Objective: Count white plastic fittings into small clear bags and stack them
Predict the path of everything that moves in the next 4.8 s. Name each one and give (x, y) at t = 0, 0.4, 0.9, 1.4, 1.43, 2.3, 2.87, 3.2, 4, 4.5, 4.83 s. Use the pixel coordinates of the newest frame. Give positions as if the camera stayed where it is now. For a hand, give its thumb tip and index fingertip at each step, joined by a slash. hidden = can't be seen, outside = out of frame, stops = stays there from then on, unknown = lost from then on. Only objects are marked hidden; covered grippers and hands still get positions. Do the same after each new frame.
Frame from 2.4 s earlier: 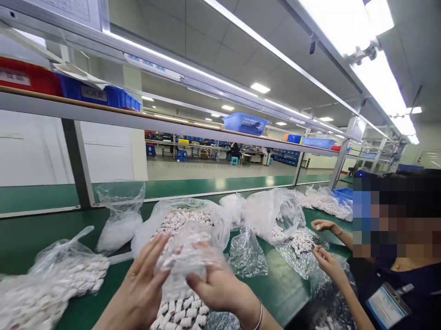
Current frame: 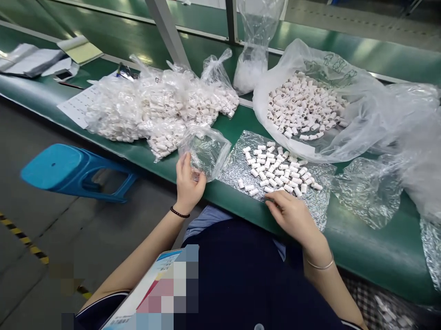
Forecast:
small clear plastic bag: (205, 151) (212, 148) (218, 146) (224, 150) (224, 150) (207, 141) (209, 142) (213, 141) (215, 144) (217, 145) (219, 146)
pair of white plastic fittings: hidden (251, 187) (249, 174) (233, 159) (232, 158) (209, 136) (210, 135) (213, 135) hidden hidden hidden
pair of white plastic fittings: hidden hidden hidden hidden hidden hidden (245, 144) (267, 148) hidden hidden hidden
pair of white plastic fittings: hidden hidden hidden hidden hidden hidden hidden hidden hidden (243, 182) (227, 156)
left hand: (202, 170)/(191, 151) (209, 169)/(196, 146) (214, 168)/(197, 141) (218, 171)/(205, 146) (218, 170)/(204, 146) (207, 160)/(181, 134) (212, 164)/(187, 136) (215, 164)/(192, 136) (217, 166)/(192, 139) (219, 168)/(195, 140) (221, 173)/(198, 142)
right hand: (269, 201)/(264, 198) (250, 193)/(245, 187) (249, 180)/(244, 171) (267, 160)/(262, 174) (266, 159)/(261, 174) (260, 142)/(257, 139) (247, 149)/(242, 152) (266, 141)/(265, 139) (245, 192)/(235, 175) (241, 185)/(236, 184) (221, 165)/(223, 154)

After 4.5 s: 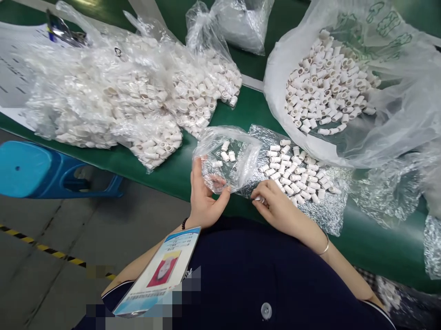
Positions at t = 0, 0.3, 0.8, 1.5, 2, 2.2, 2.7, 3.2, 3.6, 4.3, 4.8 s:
pair of white plastic fittings: (259, 198) (244, 179) hidden hidden hidden hidden hidden hidden hidden hidden hidden
pair of white plastic fittings: hidden hidden hidden (264, 164) (254, 172) hidden hidden hidden hidden hidden hidden
pair of white plastic fittings: hidden hidden hidden hidden hidden hidden (267, 152) (269, 149) (243, 159) hidden hidden
pair of white plastic fittings: hidden hidden hidden hidden hidden hidden hidden hidden hidden (263, 165) (249, 171)
right hand: (257, 202)/(251, 201) (239, 194)/(238, 176) (272, 172)/(267, 171) (268, 169)/(262, 164) (257, 180)/(255, 166) (253, 169)/(245, 158) (270, 151)/(267, 152) (275, 152)/(268, 151) (247, 162)/(235, 150) (268, 166)/(264, 166) (254, 175)/(252, 170)

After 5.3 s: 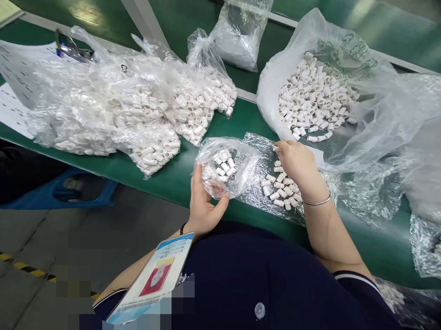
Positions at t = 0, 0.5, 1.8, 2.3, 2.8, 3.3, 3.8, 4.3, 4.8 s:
right hand: (282, 150)/(277, 149) (277, 150)/(273, 143) (270, 178)/(263, 182) (255, 187)/(255, 191) (280, 173)/(277, 175) (276, 174)/(279, 174) (234, 185)/(228, 179) (292, 165)/(287, 163) (290, 164)/(283, 159)

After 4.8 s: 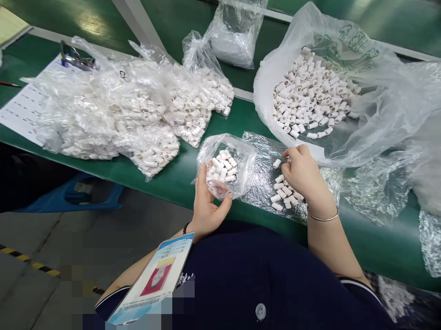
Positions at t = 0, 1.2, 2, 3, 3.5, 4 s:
pair of white plastic fittings: hidden hidden hidden hidden (271, 182) (276, 175)
right hand: (289, 162)/(282, 157) (266, 165)/(265, 161) (284, 178)/(280, 175) (276, 176)/(265, 173) (284, 189)/(273, 187) (273, 180)/(270, 169)

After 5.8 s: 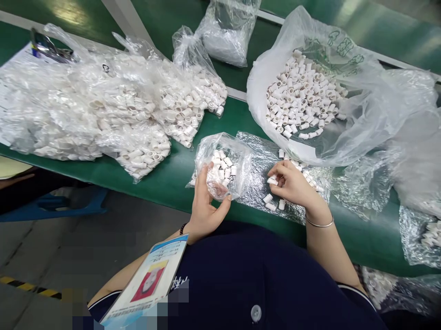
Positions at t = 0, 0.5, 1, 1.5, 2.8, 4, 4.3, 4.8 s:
pair of white plastic fittings: (273, 181) (278, 171) hidden hidden hidden hidden hidden hidden
right hand: (272, 185)/(269, 179) (285, 157)/(276, 158) (284, 168)/(278, 165) (282, 172)/(282, 167) (268, 162)/(268, 153) (261, 159)/(245, 149) (263, 167)/(260, 160) (281, 171)/(280, 163)

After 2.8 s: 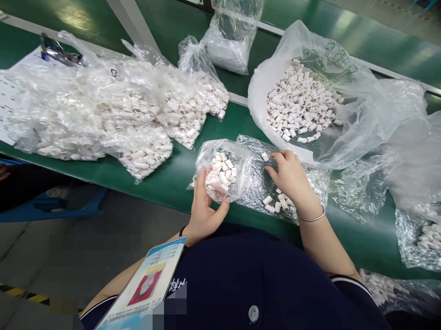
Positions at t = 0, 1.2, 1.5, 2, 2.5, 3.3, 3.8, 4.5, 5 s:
right hand: (268, 164)/(268, 156) (261, 160)/(245, 151) (263, 169)/(260, 162) (279, 173)/(279, 166) (280, 168)/(275, 167) (301, 177)/(295, 165) (300, 177)/(293, 170) (268, 176)/(259, 167) (290, 184)/(279, 182)

